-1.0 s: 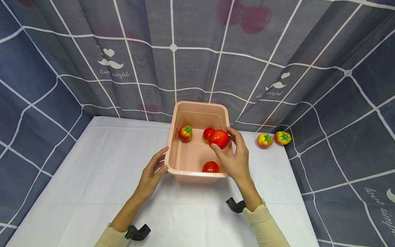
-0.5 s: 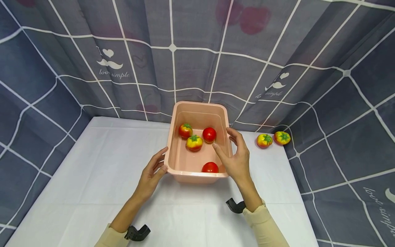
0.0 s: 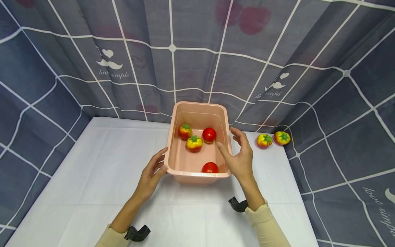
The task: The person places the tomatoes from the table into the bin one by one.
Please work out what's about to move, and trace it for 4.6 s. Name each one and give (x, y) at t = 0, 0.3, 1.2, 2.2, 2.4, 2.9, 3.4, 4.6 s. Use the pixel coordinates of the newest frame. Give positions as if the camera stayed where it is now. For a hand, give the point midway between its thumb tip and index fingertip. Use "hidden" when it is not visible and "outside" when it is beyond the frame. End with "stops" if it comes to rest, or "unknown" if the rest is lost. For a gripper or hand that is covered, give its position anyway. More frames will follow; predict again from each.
red and yellow tomato: (264, 141) (264, 141) (263, 141) (264, 141) (265, 140) (265, 140) (264, 139) (261, 152)
right hand: (224, 137) (235, 136) (260, 138) (267, 139) (267, 139) (266, 139) (266, 138) (263, 153)

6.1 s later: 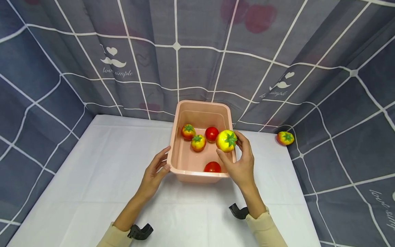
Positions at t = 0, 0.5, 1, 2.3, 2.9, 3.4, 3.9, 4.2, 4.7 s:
red and yellow tomato: (226, 141) (213, 149) stops
right hand: (225, 142) (225, 142) (229, 142) (273, 144) (286, 140) (286, 139) (287, 136) stops

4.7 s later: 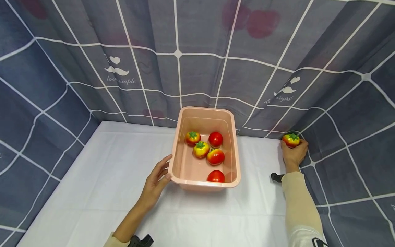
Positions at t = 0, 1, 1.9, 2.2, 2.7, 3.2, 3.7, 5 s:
red and yellow tomato: (291, 140) (285, 147) (281, 160) (280, 159) (262, 151) (237, 147) (222, 145) (210, 151)
right hand: (294, 140) (286, 148) (282, 163) (281, 162) (264, 154) (237, 149) (223, 148) (213, 149)

